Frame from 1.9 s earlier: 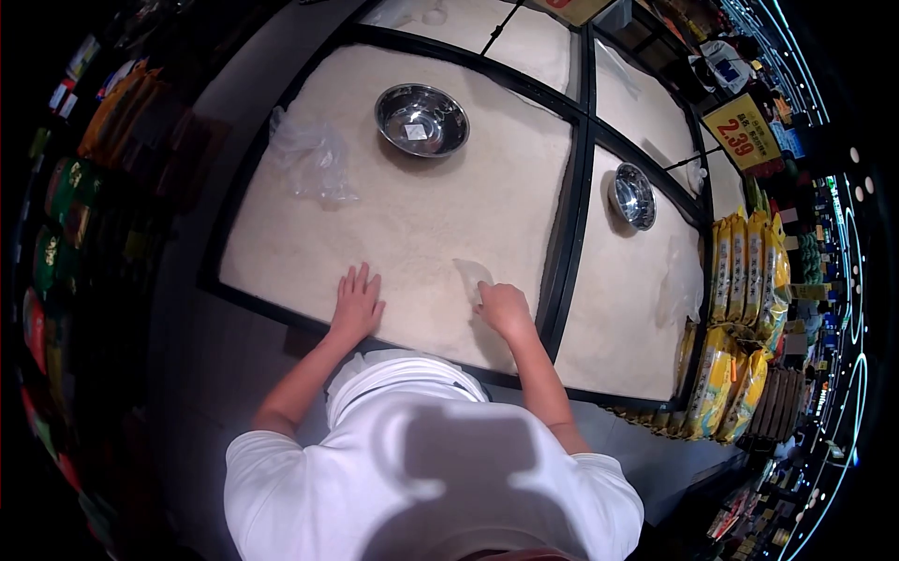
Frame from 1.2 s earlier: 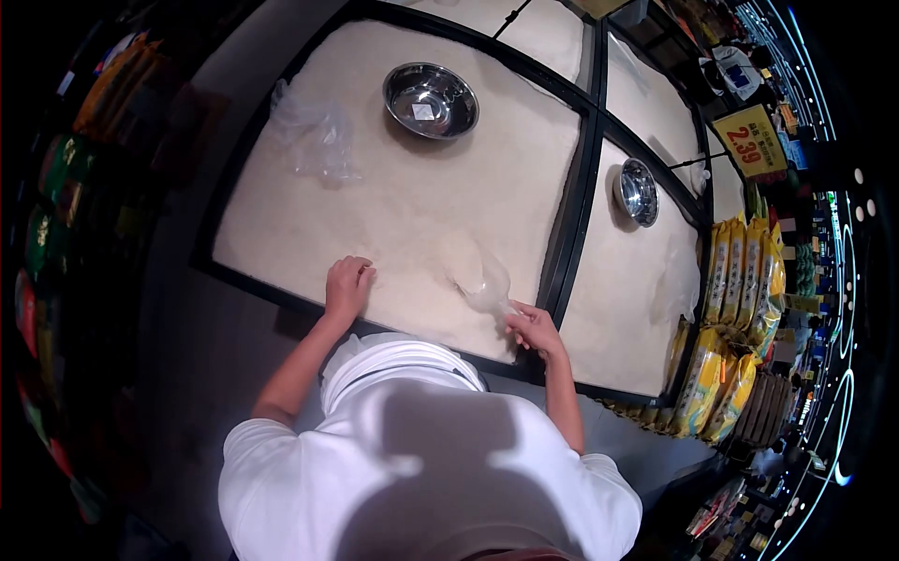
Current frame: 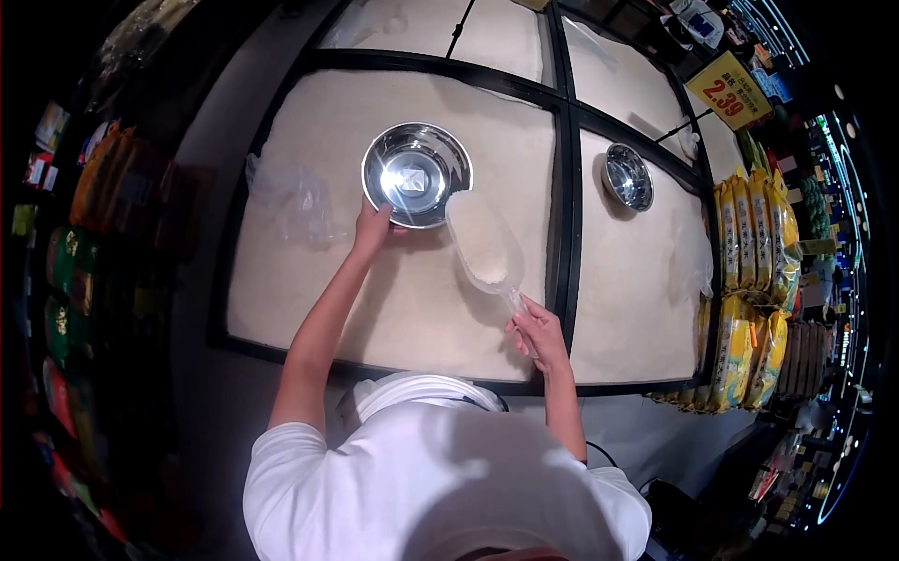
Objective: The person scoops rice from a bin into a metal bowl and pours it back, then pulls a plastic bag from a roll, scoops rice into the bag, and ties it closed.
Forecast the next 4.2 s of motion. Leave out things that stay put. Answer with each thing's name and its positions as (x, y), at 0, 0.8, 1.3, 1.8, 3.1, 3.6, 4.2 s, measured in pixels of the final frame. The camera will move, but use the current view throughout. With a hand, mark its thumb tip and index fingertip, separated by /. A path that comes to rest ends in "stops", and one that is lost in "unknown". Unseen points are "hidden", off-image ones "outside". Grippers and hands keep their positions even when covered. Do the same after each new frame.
steel bowl with white sticker: (417, 175) (417, 246) (374, 264) (379, 265) (416, 229) (423, 190) (366, 107)
clear plastic scoop: (486, 248) (505, 244) (470, 280) (478, 265) (510, 271) (497, 278) (475, 289)
left hand: (388, 205)/(382, 187) (383, 281)/(380, 262) (349, 301)/(345, 283) (355, 302)/(348, 283) (374, 270)/(375, 237) (374, 222)/(368, 184) (348, 129)/(343, 125)
right hand: (515, 314)/(511, 296) (526, 320)/(537, 290) (488, 321)/(492, 307) (505, 326)/(507, 305) (519, 326)/(533, 306) (520, 334)/(532, 311) (481, 315)/(485, 301)

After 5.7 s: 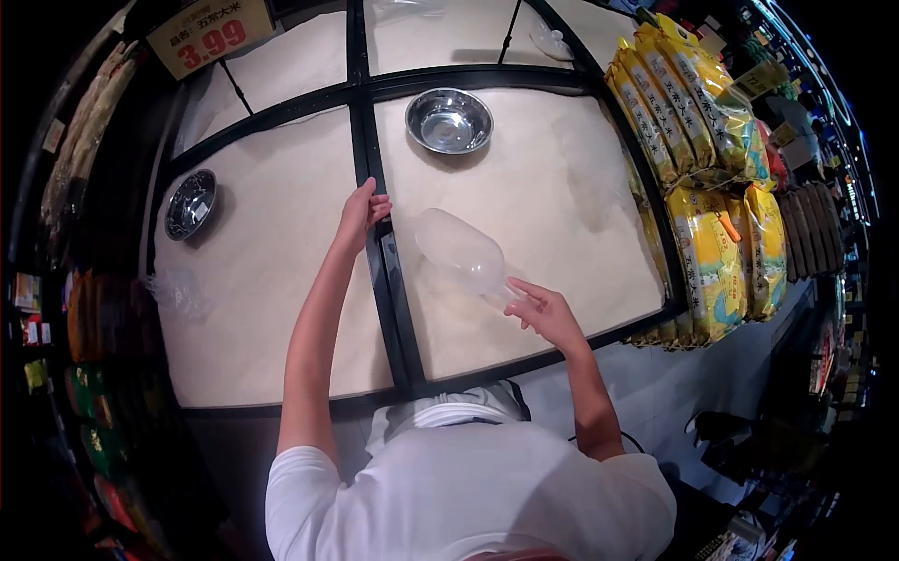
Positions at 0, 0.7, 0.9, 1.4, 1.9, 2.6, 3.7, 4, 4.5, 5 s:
plain steel bowl: (449, 122) (451, 126) (455, 146) (465, 206) (469, 224) (463, 234) (463, 235) (462, 235) (462, 236) (477, 203)
clear plastic scoop: (462, 254) (526, 252) (523, 252) (517, 229) (543, 224) (545, 261) (568, 238) (583, 282) (545, 273) (547, 269)
left hand: (370, 178)/(380, 189) (430, 147)/(433, 151) (424, 165)/(427, 168) (431, 223)/(434, 228) (434, 247)/(438, 252) (431, 260)/(432, 269) (434, 266)/(436, 269) (438, 267)/(440, 273) (443, 270)/(446, 279) (452, 236)/(452, 238)
right hand: (511, 307)/(510, 281) (542, 292)/(542, 281) (541, 290)/(539, 282) (554, 282)/(551, 267) (563, 284)/(572, 260) (562, 299)/(563, 289) (580, 289)/(588, 269) (600, 308)/(601, 292) (565, 289)/(563, 289) (565, 288)/(563, 289)

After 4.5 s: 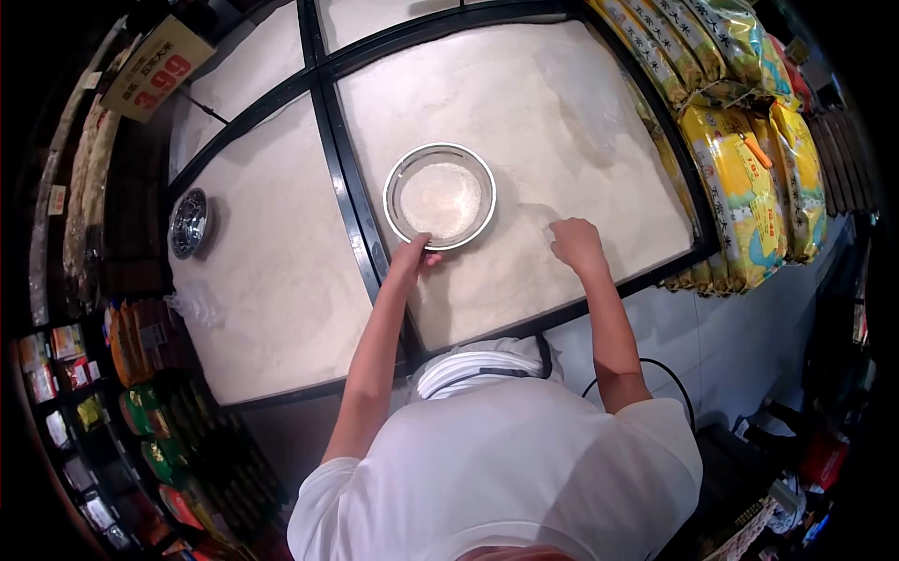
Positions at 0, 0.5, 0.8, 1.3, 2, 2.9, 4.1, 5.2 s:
plain steel bowl: (440, 196) (445, 160) (454, 132) (436, 108) (409, 81) stops
clear plastic scoop: (537, 223) (539, 219) (539, 221) (540, 220) (540, 217) (536, 230) (339, 319) (332, 311)
left hand: (425, 237)/(432, 244) (422, 200)/(426, 201) (421, 176)/(416, 172) (407, 139)/(412, 142) (405, 106)/(416, 118) (304, 378)/(298, 368) outside outside
right hand: (562, 239)/(561, 239) (562, 238)/(561, 239) (560, 240)/(560, 239) (561, 236)/(561, 240) (561, 235)/(559, 232) (562, 274)/(564, 246) (337, 354)/(334, 336) (321, 350)/(314, 327)

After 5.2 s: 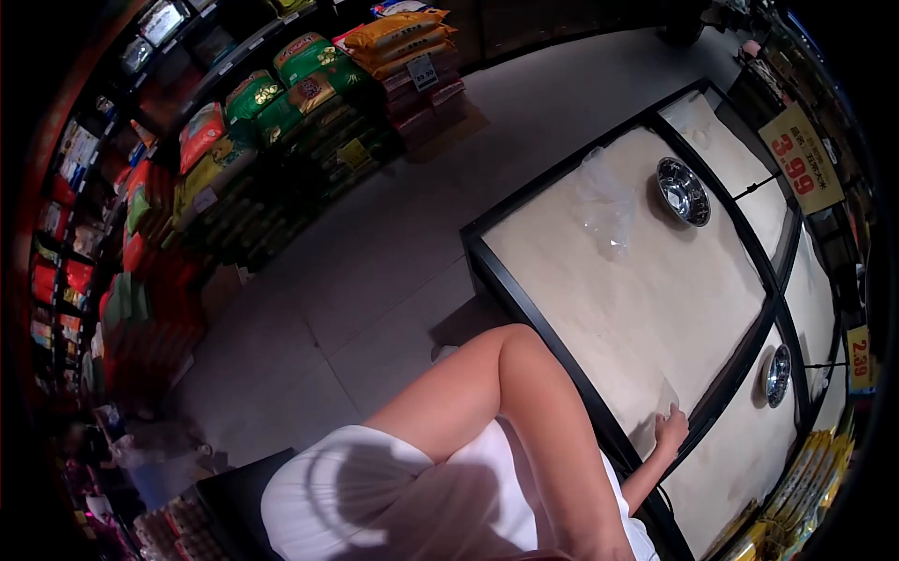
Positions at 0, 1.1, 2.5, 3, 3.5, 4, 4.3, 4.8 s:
crumpled translucent plastic bag: hidden (683, 116) (683, 116) (683, 116) (683, 116) (683, 116) (686, 115) (703, 113)
left hand: outside (269, 235)/(254, 251) (509, 120)/(512, 125) (460, 131)/(462, 134) (511, 95)/(510, 99) (545, 72)/(544, 74) (550, 57)/(547, 58) (657, 55)/(657, 58)
right hand: (658, 417)/(673, 404) (551, 289)/(562, 282) (538, 149)/(554, 152) (555, 124)/(568, 121) (627, 83)/(634, 80) (676, 107)/(687, 122) (674, 113)/(677, 127) (688, 111)/(688, 117)

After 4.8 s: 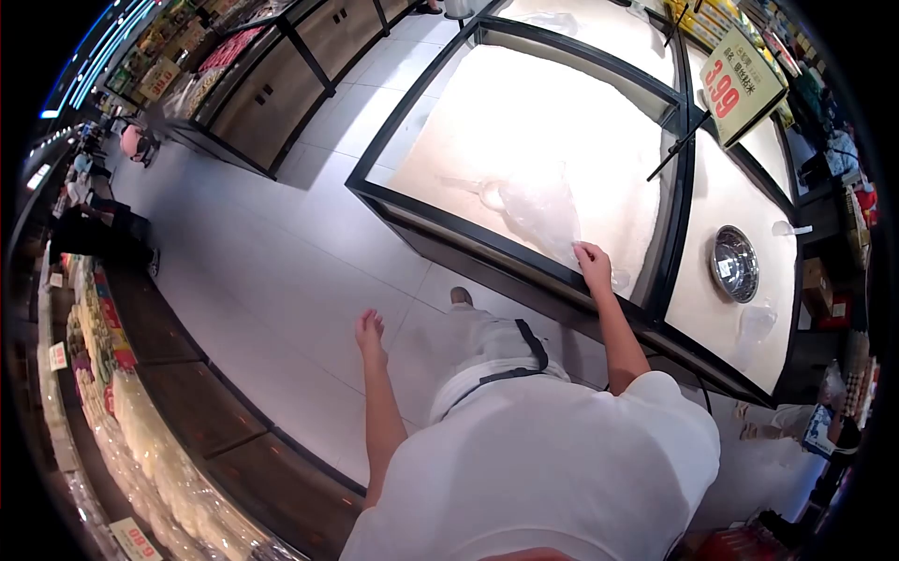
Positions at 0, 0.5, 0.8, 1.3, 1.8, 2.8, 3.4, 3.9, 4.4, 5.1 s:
crumpled translucent plastic bag: (541, 210) (468, 142) (462, 136) (424, 152) (442, 161) (553, 244) (542, 245) stops
left hand: (371, 313)/(372, 309) (337, 223)/(340, 216) (319, 184)/(324, 178) (301, 146)/(311, 142) (340, 136)/(351, 134) (428, 109)/(430, 108) (412, 83)/(422, 76) (360, 66)/(367, 66) (373, 50)/(380, 51) (399, 47)/(405, 48)
right hand: (575, 248)/(576, 245) (506, 166)/(506, 162) (478, 166)/(478, 163) (445, 169)/(446, 170) (457, 172)/(456, 168) (509, 218)/(533, 219) (392, 92)/(405, 87) (409, 44)/(419, 39) (424, 32)/(432, 29) (494, 6)/(505, 3)

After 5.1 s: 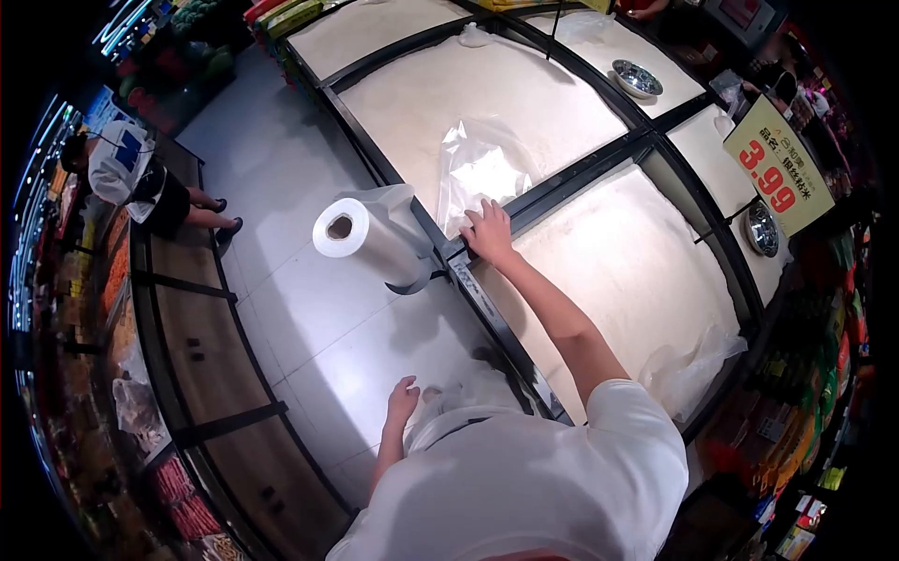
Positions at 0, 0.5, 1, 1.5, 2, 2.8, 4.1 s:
flat shiny clear plastic bag: (482, 171) (482, 170) (475, 172) (478, 171) (507, 177) (511, 214) (482, 218)
left hand: (416, 388)/(413, 376) (424, 398)/(419, 388) (423, 399)/(417, 389) (425, 397)/(419, 387) (426, 391)/(421, 379) (430, 391)/(425, 380) (443, 381)/(443, 369)
right hand: (463, 228)/(468, 210) (459, 202)/(468, 199) (457, 199)/(462, 196) (467, 181)/(467, 182) (520, 213)/(520, 202) (527, 256)/(523, 248) (600, 352)/(617, 333)

